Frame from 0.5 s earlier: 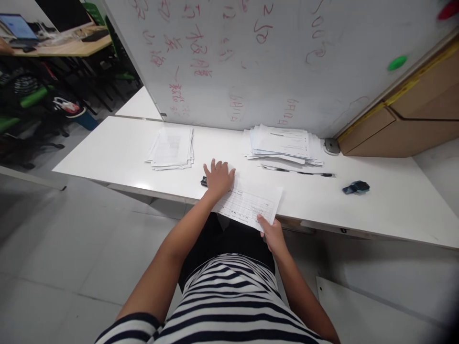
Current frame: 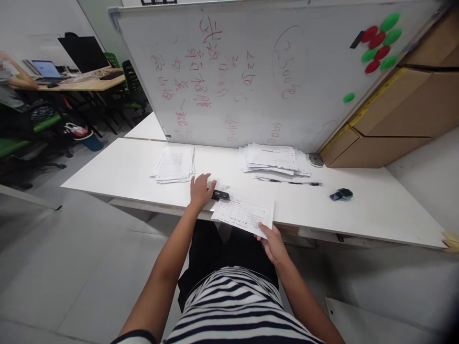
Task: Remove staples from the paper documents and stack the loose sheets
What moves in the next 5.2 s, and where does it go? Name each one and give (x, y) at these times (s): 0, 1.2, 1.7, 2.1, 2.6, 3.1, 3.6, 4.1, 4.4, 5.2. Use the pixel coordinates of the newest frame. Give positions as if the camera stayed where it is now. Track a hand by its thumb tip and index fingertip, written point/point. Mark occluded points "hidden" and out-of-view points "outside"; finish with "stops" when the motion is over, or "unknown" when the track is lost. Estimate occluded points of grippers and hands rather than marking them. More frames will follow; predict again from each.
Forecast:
printed form document: (244, 213) (273, 208) (265, 198) (276, 149) (270, 157) stops
left hand: (214, 181)/(213, 177) (211, 182)/(211, 191) (211, 182)/(211, 191) (211, 182)/(210, 192) (210, 182)/(210, 192) (203, 180)/(205, 178) (184, 174)/(180, 171) (181, 177)/(176, 170) (184, 176)/(178, 171) (175, 173)/(178, 178)
right hand: (259, 223)/(258, 222) (294, 221)/(294, 214) (282, 209)/(283, 204) (286, 156)/(289, 152) (271, 178)/(281, 166) (256, 203)/(256, 195) stops

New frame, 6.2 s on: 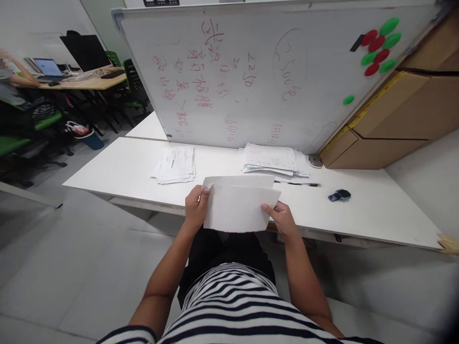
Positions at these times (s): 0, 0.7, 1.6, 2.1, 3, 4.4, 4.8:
set of white paper sheets: (239, 201) (239, 199) (245, 204) (249, 204) (199, 226) (211, 232) (262, 227)
white paper sheets: hidden hidden hidden hidden (237, 204) (176, 164) (176, 164)
left hand: (208, 189)/(209, 198) (214, 193)/(215, 193) (226, 200)/(223, 199) (225, 198)/(225, 196) (187, 218)/(192, 217) (194, 225)/(200, 228) (238, 227)/(244, 221)
right hand: (263, 204)/(259, 204) (268, 203)/(270, 205) (268, 204)/(271, 211) (277, 204)/(278, 215) (258, 189)/(260, 192) (200, 185)/(203, 174) (275, 235)/(292, 223)

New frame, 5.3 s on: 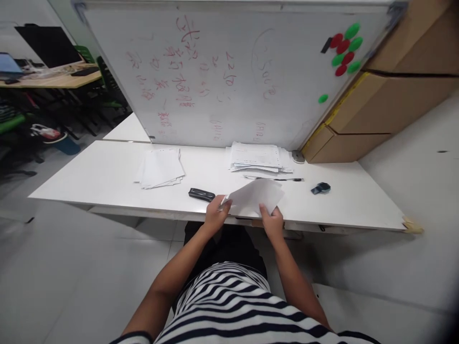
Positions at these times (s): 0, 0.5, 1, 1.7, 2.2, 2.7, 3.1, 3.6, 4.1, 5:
black stapler: (202, 195) (202, 195) (202, 195) (202, 195) (206, 194) (206, 194) (207, 194) (209, 196) stops
set of white paper sheets: (252, 197) (251, 200) (253, 204) (245, 202) (250, 203) (247, 203) (238, 207) (233, 209) stops
left hand: (231, 200)/(231, 197) (230, 204)/(235, 199) (228, 202)/(233, 196) (227, 202)/(228, 200) (211, 199)/(209, 189) (211, 198)/(209, 190) (212, 200)/(211, 192) (212, 192)/(212, 185) (225, 183)/(218, 176) (214, 204)/(212, 190)
right hand: (261, 202)/(262, 200) (257, 204)/(260, 198) (258, 205)/(262, 197) (254, 206)/(255, 197) (263, 207)/(266, 203) (260, 206)/(263, 202) (251, 207)/(253, 202) (247, 207)/(248, 201) (251, 208)/(253, 200) (246, 216)/(245, 212)

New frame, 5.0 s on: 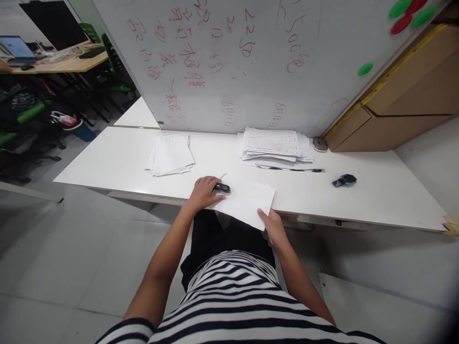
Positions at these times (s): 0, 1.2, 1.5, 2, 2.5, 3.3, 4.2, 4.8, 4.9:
black stapler: (219, 188) (210, 180) (210, 181) (212, 181) (218, 185) (211, 191) (207, 187) stops
set of white paper sheets: (245, 202) (269, 192) (269, 192) (268, 192) (270, 190) (268, 143) stops
white paper sheets: (171, 153) (171, 153) (171, 153) (171, 153) (171, 153) (171, 153) (171, 153) (155, 151) (159, 150)
left hand: (225, 195)/(223, 181) (211, 183)/(208, 176) (211, 183)/(208, 176) (212, 183)/(210, 177) (224, 190)/(220, 182) (224, 191)/(218, 183) (176, 165)/(168, 161) (154, 171)/(145, 163) (156, 171)/(147, 162)
right hand: (259, 209)/(257, 205) (288, 205)/(287, 202) (287, 206)/(286, 203) (286, 205)/(286, 202) (287, 203)/(288, 198) (281, 139)/(296, 130) (260, 183)/(262, 175) stops

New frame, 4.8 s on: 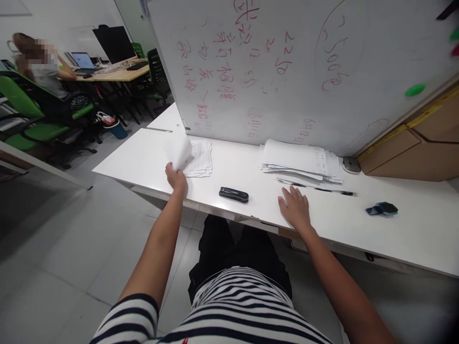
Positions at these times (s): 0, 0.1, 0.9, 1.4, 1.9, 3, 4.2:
white paper sheets: (180, 153) (184, 153) (190, 155) (193, 156) (193, 157) (265, 206) (280, 207)
left hand: (177, 172)/(171, 163) (179, 171)/(172, 163) (198, 171)/(196, 165) (190, 169)/(189, 163) (190, 170)/(193, 169) (236, 202)/(236, 201) (251, 205)/(252, 203)
right hand: (281, 198)/(284, 189) (281, 198)/(283, 190) (281, 198)/(284, 189) (281, 198)/(284, 190) (281, 198)/(284, 190) (292, 211)/(286, 196) (291, 212)/(294, 206)

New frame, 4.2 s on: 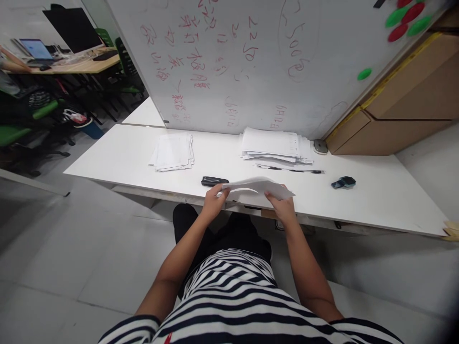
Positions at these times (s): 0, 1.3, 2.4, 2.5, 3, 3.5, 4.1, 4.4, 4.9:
white paper sheets: (257, 189) (268, 187) (254, 198) (254, 198) (256, 199) (253, 197) (249, 195) stops
left hand: (229, 190)/(231, 188) (225, 190)/(223, 177) (221, 187)/(218, 179) (221, 187)/(218, 179) (221, 187)/(218, 179) (222, 188)/(219, 179) (227, 168)/(225, 167) (238, 172)/(231, 166) (220, 159)/(222, 153)
right hand: (265, 192)/(269, 187) (277, 204)/(278, 203) (264, 209)/(266, 207) (264, 209)/(265, 206) (267, 209)/(268, 204) (265, 206)/(266, 202) (262, 204)/(262, 200) stops

